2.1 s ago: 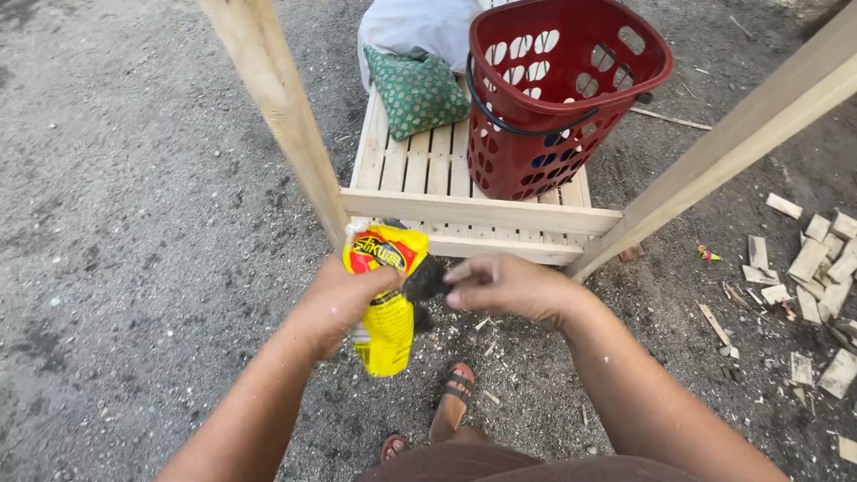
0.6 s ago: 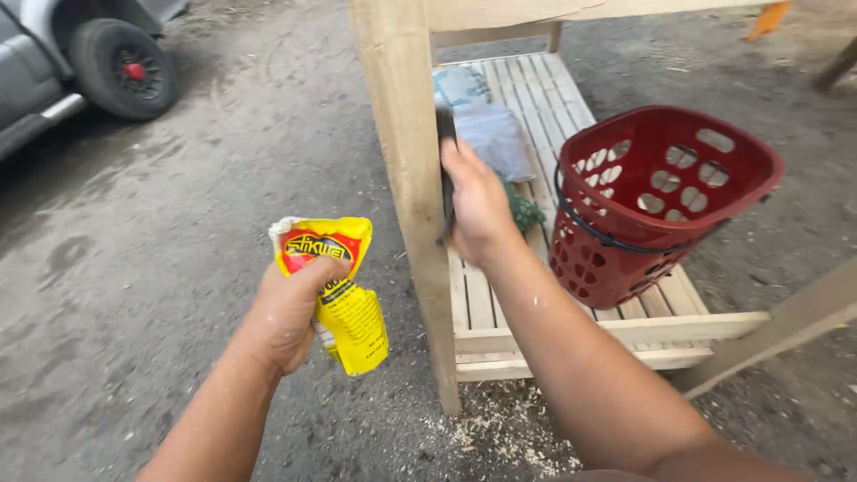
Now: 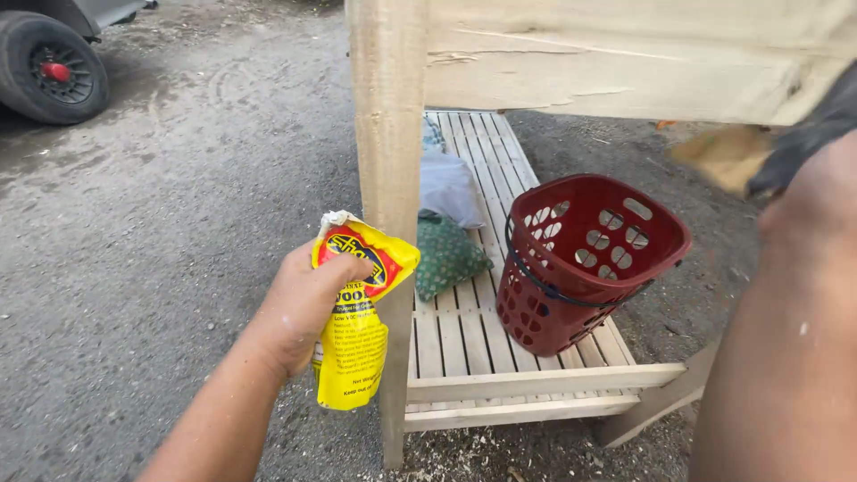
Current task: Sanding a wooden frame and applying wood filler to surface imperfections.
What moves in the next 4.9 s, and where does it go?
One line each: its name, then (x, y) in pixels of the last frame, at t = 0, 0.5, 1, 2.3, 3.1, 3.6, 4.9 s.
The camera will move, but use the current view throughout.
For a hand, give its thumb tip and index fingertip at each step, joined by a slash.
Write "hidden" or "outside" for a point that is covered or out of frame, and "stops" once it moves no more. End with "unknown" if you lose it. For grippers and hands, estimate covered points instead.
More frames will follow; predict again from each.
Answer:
yellow wood filler pouch: (355, 308) (435, 279) (482, 260) (505, 267) (330, 336) (339, 348) (648, 281)
black and tan sandpaper sheet: (783, 150) (742, 17) outside (708, 103) (523, 72) (507, 56) hidden
left hand: (366, 264)/(376, 257) (456, 246)/(465, 240) (500, 221)/(503, 220) (518, 230)/(524, 235) (325, 289)/(339, 276) (338, 305)/(352, 289) (656, 241)/(655, 245)
right hand: (851, 89)/(780, 69) (699, 34)/outside (844, 25)/outside (773, 87)/(748, 64) (625, 105)/(606, 79) (594, 56)/(567, 46) outside

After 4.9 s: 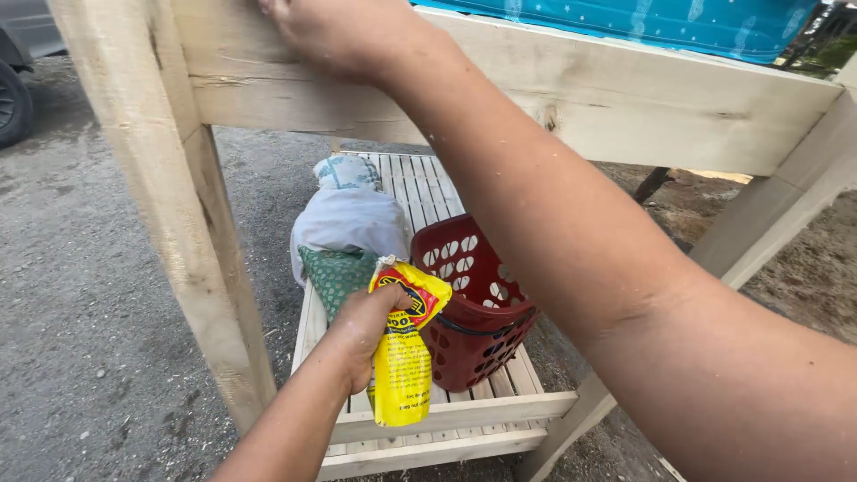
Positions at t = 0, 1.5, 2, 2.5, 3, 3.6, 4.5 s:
yellow wood filler pouch: (403, 337) (441, 285) (298, 266) (248, 281) (239, 286) (252, 283) (360, 223)
left hand: (406, 300)/(416, 302) (455, 250)/(466, 255) (309, 226)/(326, 233) (261, 243)/(281, 247) (256, 244)/(279, 243) (265, 244)/(285, 247) (376, 193)/(395, 195)
right hand: (294, 2)/(308, 6) outside outside outside outside outside outside

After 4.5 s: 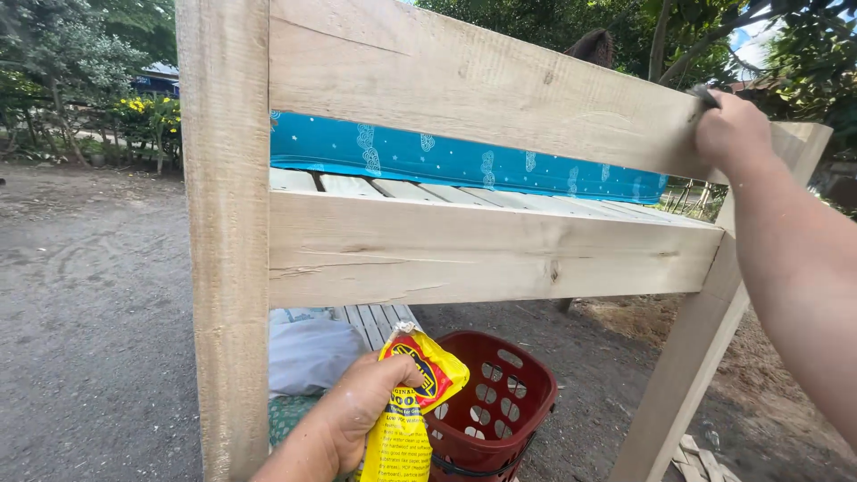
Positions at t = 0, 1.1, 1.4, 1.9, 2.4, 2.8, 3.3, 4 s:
yellow wood filler pouch: (406, 408) (612, 394) (593, 391) (571, 379) (608, 375) (625, 371) (607, 374) (607, 378)
black and tan sandpaper sheet: (704, 98) (839, 122) outside (721, 309) (759, 217) (808, 206) outside (746, 212)
left hand: (420, 374)/(435, 371) (629, 362)/(635, 364) (611, 357)/(618, 359) (589, 354)/(598, 360) (623, 351)/(633, 360) (643, 344)/(651, 355) (625, 347)/(633, 358) (627, 355)/(635, 367)
right hand: (708, 106)/(688, 93) (761, 113)/(740, 91) (777, 133)/(778, 126) (689, 369)/(688, 318) (758, 258)/(771, 196) (788, 219)/(825, 176) outside (702, 215)/(788, 198)

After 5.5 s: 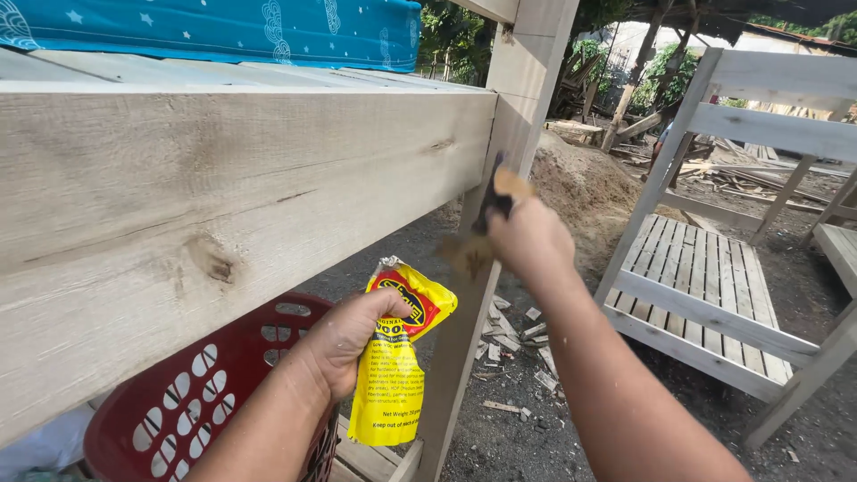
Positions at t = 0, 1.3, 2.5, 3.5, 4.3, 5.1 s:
yellow wood filler pouch: (392, 349) (452, 335) (469, 299) (460, 302) (456, 291) (457, 307)
black and tan sandpaper sheet: (487, 214) (563, 85) (545, 177) (562, 125) (512, 282) (519, 245)
left hand: (406, 308)/(418, 313) (456, 299)/(462, 304) (478, 267)/(491, 278) (475, 269)/(491, 275) (473, 262)/(490, 267) (472, 279)/(487, 287)
right hand: (492, 208)/(498, 201) (545, 118)/(527, 102) (554, 168)/(525, 174) (561, 144)/(528, 152) (502, 267)/(487, 259) (523, 233)/(502, 240)

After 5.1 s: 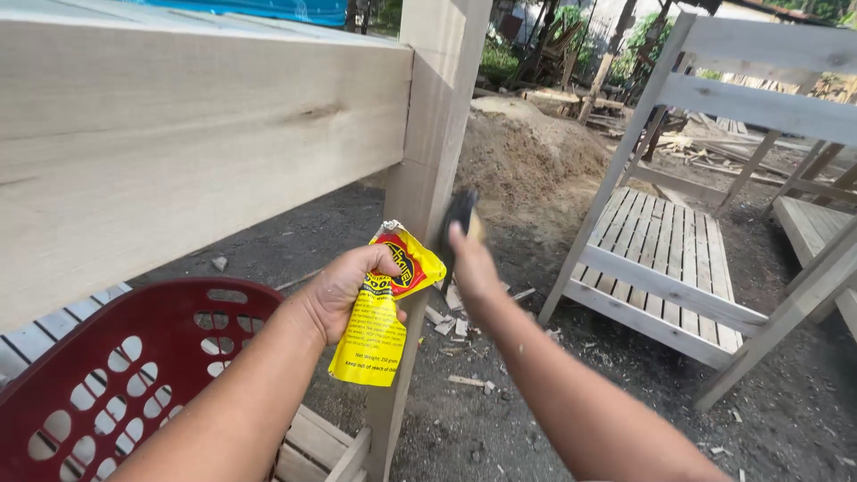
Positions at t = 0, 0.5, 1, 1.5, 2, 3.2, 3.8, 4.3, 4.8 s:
yellow wood filler pouch: (379, 303) (297, 422) (308, 451) (312, 473) (294, 475) outside (353, 463) (379, 457) (377, 395)
black and tan sandpaper sheet: (458, 228) (436, 367) (425, 401) (421, 432) (381, 416) (402, 408) (405, 313) (397, 245) (400, 151)
left hand: (393, 272)/(414, 279) (311, 383)/(329, 383) (315, 415)/(330, 424) (316, 437)/(329, 442) (297, 434)/(310, 440) (352, 450)/(358, 449) (335, 413)/(347, 416) (376, 393)/(394, 404) (378, 317)/(392, 325)
right hand: (459, 216)/(442, 221) (428, 371)/(423, 371) (412, 394)/(409, 393) (421, 414)/(405, 411) (430, 381)/(407, 373) (402, 413)/(390, 422) (402, 318)/(383, 328) (407, 234)/(371, 249) (411, 162)/(372, 178)

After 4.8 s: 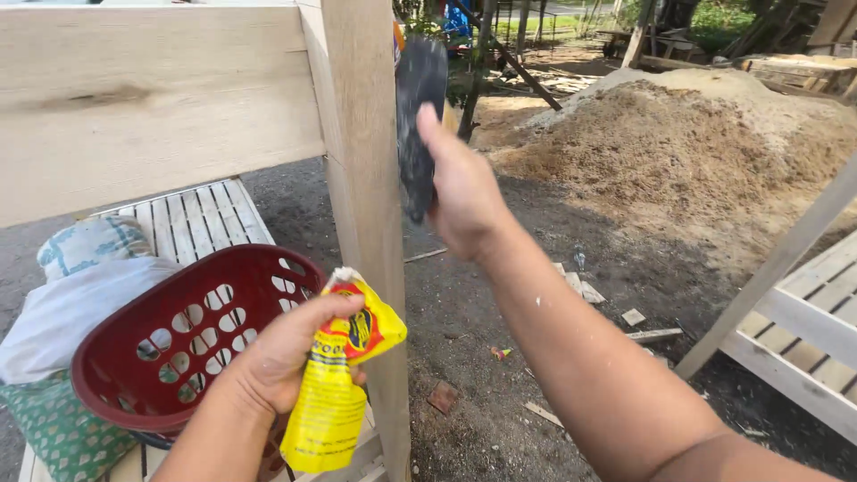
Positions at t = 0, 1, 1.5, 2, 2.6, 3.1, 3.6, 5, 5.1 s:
yellow wood filler pouch: (332, 368) (409, 281) (402, 290) (402, 281) (418, 325) (411, 335) (409, 341) (601, 251) (589, 252)
black and tan sandpaper sheet: (419, 120) (454, 175) (423, 157) (438, 183) (429, 140) (416, 92) (428, 78) (427, 175) (427, 172)
left hand: (357, 293)/(374, 305) (382, 219)/(399, 222) (369, 232)/(394, 222) (371, 226)/(387, 226) (391, 274)/(411, 272) (378, 283)/(398, 280) (380, 284)/(397, 279) (576, 212)/(608, 222) (575, 215)/(594, 223)
right hand: (427, 134)/(389, 147) (466, 181)/(409, 189) (438, 165)/(390, 195) (439, 185)/(392, 208) (441, 148)/(398, 170) (434, 111)/(396, 132) (431, 73)/(386, 95) (432, 185)/(403, 205) (434, 178)/(405, 199)

